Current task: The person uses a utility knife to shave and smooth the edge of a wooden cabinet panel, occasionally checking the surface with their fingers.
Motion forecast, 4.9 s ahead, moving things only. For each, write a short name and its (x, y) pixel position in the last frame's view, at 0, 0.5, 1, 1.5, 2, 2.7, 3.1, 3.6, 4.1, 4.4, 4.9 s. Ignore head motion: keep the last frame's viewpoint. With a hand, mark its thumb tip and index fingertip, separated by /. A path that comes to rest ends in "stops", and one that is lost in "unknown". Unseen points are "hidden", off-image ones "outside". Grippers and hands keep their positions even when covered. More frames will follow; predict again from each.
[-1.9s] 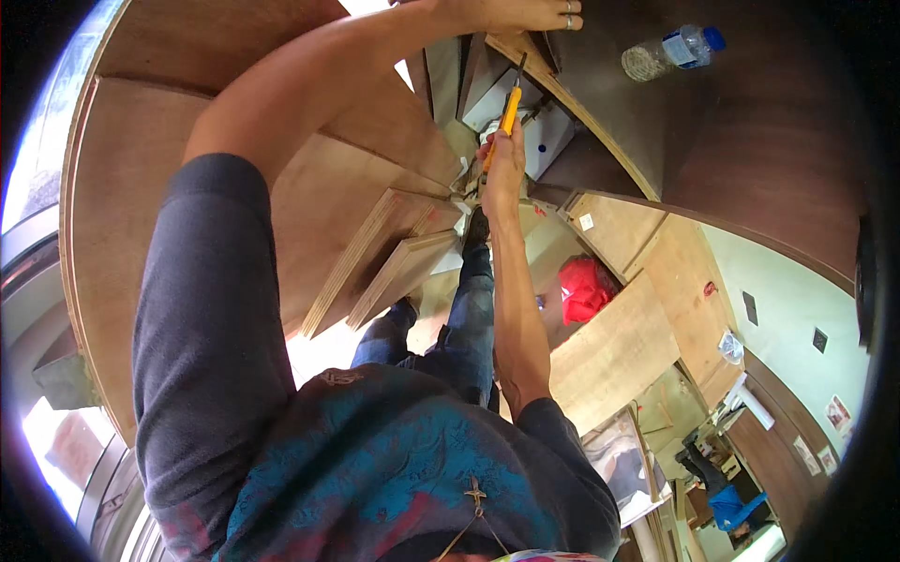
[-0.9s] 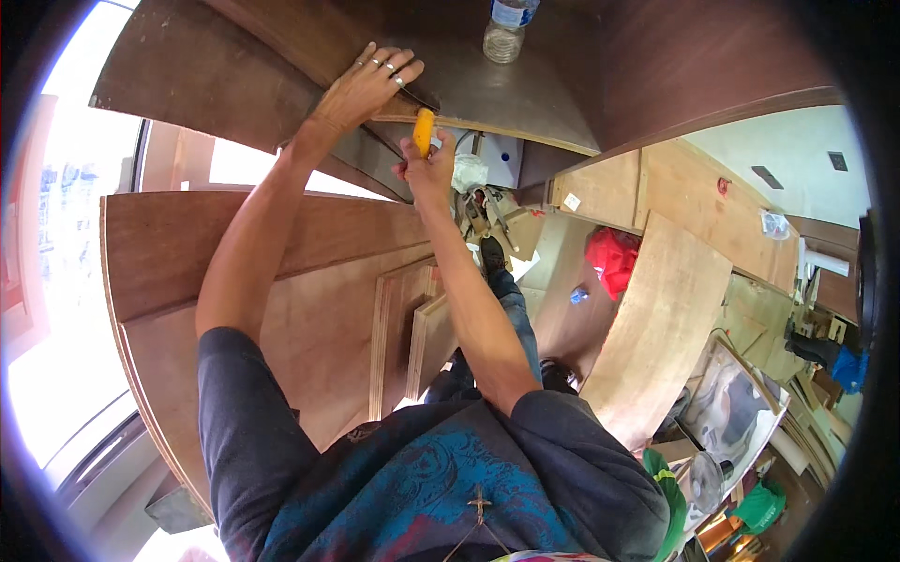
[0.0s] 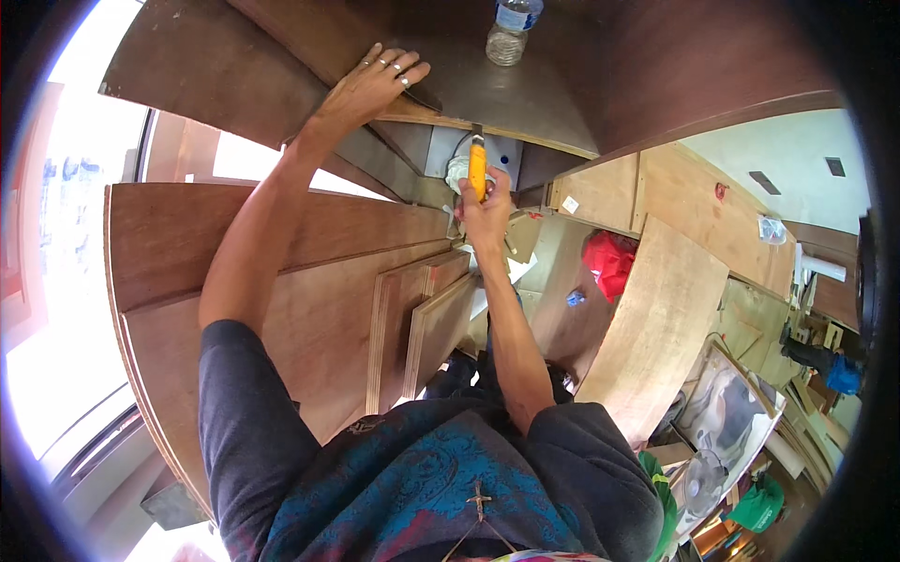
yellow utility knife: (477, 166) (497, 177) (505, 171) (495, 191) (463, 169) (467, 202) (450, 169) (480, 174) (469, 208) (451, 170) (472, 164)
left hand: (387, 86)/(425, 64) (417, 115)/(444, 84) (449, 121)/(457, 87) (452, 118)/(466, 103) (453, 112)/(462, 105) (458, 109)/(464, 99) (454, 109)/(464, 101) (455, 113)/(464, 99) (458, 108)/(469, 98) (448, 113)/(461, 99) (457, 117)/(463, 99)
right hand: (468, 183)/(484, 171) (489, 193)/(504, 180) (500, 189)/(508, 176) (493, 212)/(505, 193) (458, 189)/(473, 172) (458, 216)/(476, 204) (445, 185)/(462, 170) (467, 188)/(484, 179) (465, 227)/(481, 211) (444, 188)/(462, 172) (463, 177)/(482, 168)

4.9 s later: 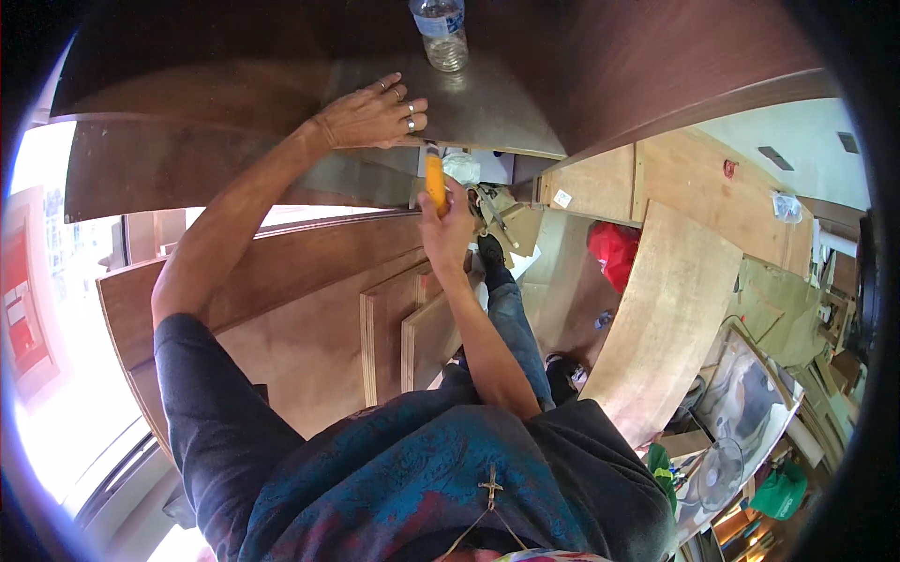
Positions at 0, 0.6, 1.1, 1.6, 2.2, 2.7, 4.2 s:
yellow utility knife: (435, 180) (422, 206) (408, 165) (450, 189) (528, 104) (533, 65) (533, 76)
clear plastic water bottle with blue cap: (442, 28) (442, 28) (442, 28) (442, 28) (442, 28) (442, 28) (378, 196)
left hand: (409, 136)/(410, 117) (407, 129)/(409, 116) (399, 132)/(405, 118) (401, 131)/(407, 116) (405, 130)/(408, 117) (391, 160)/(384, 155) (401, 122)/(404, 130)
right hand: (426, 195)/(447, 181) (421, 231)/(437, 210) (401, 178)/(420, 165) (442, 203)/(463, 190) (516, 127)/(536, 111) (499, 69)/(525, 32) (385, 239)/(402, 217)

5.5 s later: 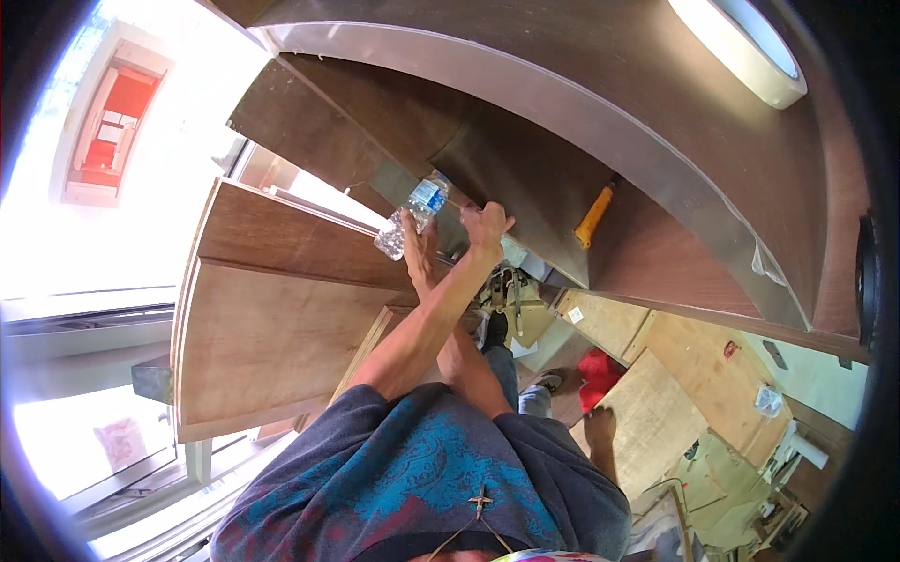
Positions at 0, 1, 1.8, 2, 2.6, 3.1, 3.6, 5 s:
yellow utility knife: (595, 214) (595, 214) (595, 214) (595, 214) (595, 214) (595, 214) hidden (516, 336)
clear plastic water bottle with blue cap: (413, 215) (417, 214) (431, 234) (425, 228) (440, 229) (506, 306) (594, 153) (606, 147)
left hand: (495, 207)/(491, 199) (499, 207)/(479, 197) (502, 204)/(479, 196) (505, 206)/(482, 197) (502, 233)/(504, 221) (481, 209)/(475, 214) (484, 227)/(482, 214) (524, 217)/(512, 203)
right hand: (406, 214)/(418, 213) (412, 210)/(428, 213) (424, 236)/(436, 231) (421, 229)/(432, 226) (423, 237)/(441, 234) (486, 319)/(510, 311) (575, 158)/(611, 155) (535, 339)/(530, 339)

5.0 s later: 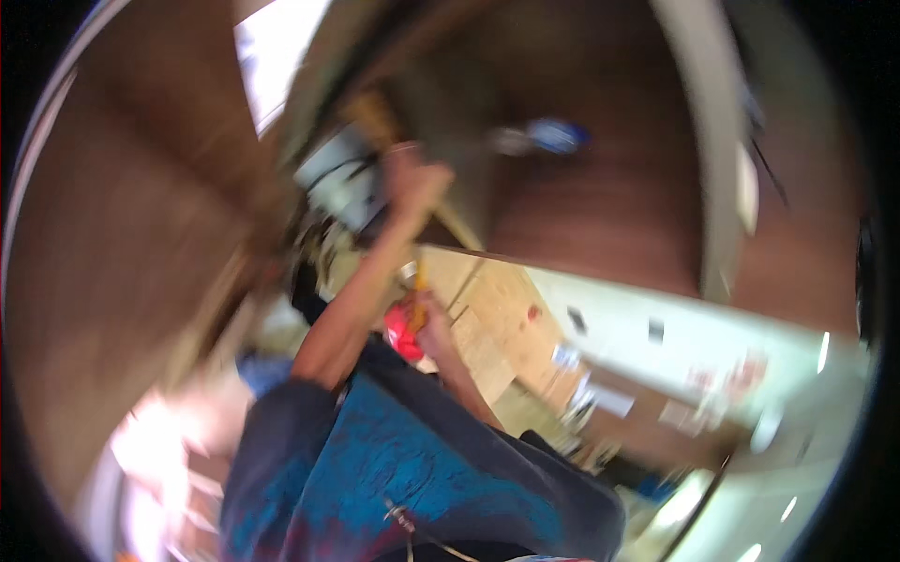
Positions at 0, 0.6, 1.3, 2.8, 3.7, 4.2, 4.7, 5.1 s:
yellow utility knife: (419, 292) (426, 307) (378, 272) (323, 289) (336, 300) (339, 244) (362, 215) (374, 169)
left hand: (435, 173)/(417, 154) (370, 142)/(375, 144) (358, 125)/(359, 135) (273, 193)/(279, 168) (311, 210)/(313, 178) (352, 133)/(349, 121) (394, 103)/(375, 91) (464, 125)/(416, 96)
right hand: (425, 295)/(417, 295) (418, 315)/(412, 303) (369, 285)/(372, 272) (314, 295)/(321, 278) (315, 300)/(315, 298) (325, 262)/(338, 246) (346, 209)/(367, 194) (365, 184)/(381, 167)

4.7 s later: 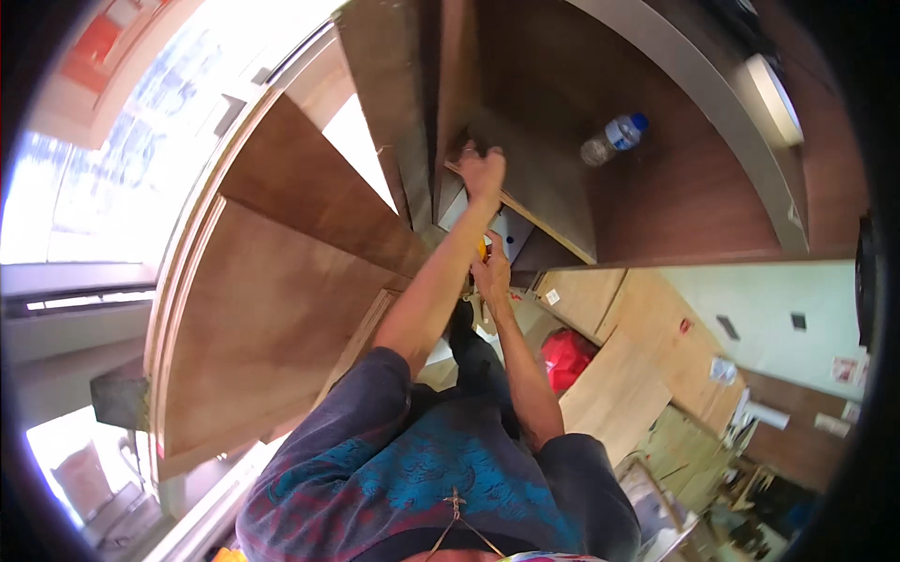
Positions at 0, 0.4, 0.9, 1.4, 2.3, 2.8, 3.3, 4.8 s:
yellow utility knife: (482, 249) (489, 208) (477, 150) (471, 159) (472, 177) (458, 178) hidden (520, 248)
left hand: (488, 149)/(471, 143) (544, 152)/(497, 139) (553, 150)/(501, 133) (547, 157)/(499, 135) (533, 165)/(490, 137) (527, 162)/(488, 138) (524, 161)/(484, 136) (519, 254)/(515, 254)
right hand: (470, 246)/(487, 231) (481, 223)/(494, 206) (466, 154)/(472, 150) (457, 162)/(464, 162) (467, 164)/(466, 170) (466, 158)/(457, 167) (478, 176)/(469, 185) (519, 260)/(515, 258)

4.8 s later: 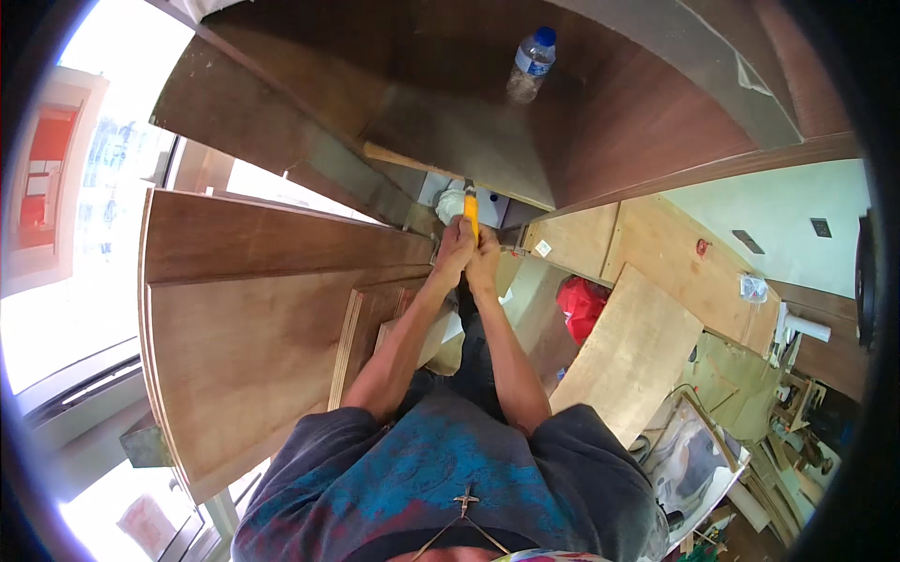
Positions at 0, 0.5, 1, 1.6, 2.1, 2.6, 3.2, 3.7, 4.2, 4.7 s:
yellow utility knife: (471, 212) (480, 215) (486, 209) (491, 220) (497, 247) (472, 242) (468, 230) (463, 214) (458, 199) (462, 201)
left hand: (471, 219)/(472, 218) (475, 218)/(481, 222) (483, 211)/(485, 217) (489, 224)/(487, 229) (482, 235)/(484, 236) (444, 167)/(438, 165) (430, 161)/(429, 160) (432, 151)/(431, 155) (435, 151)/(434, 154) (438, 145)/(437, 149)
right hand: (470, 226)/(469, 224) (476, 229)/(474, 229) (482, 225)/(480, 226) (488, 236)/(484, 237) (493, 263)/(491, 268) (467, 255)/(470, 261) (464, 244)/(468, 250) (421, 191)/(429, 189) (453, 204)/(447, 213) (429, 197)/(432, 201)

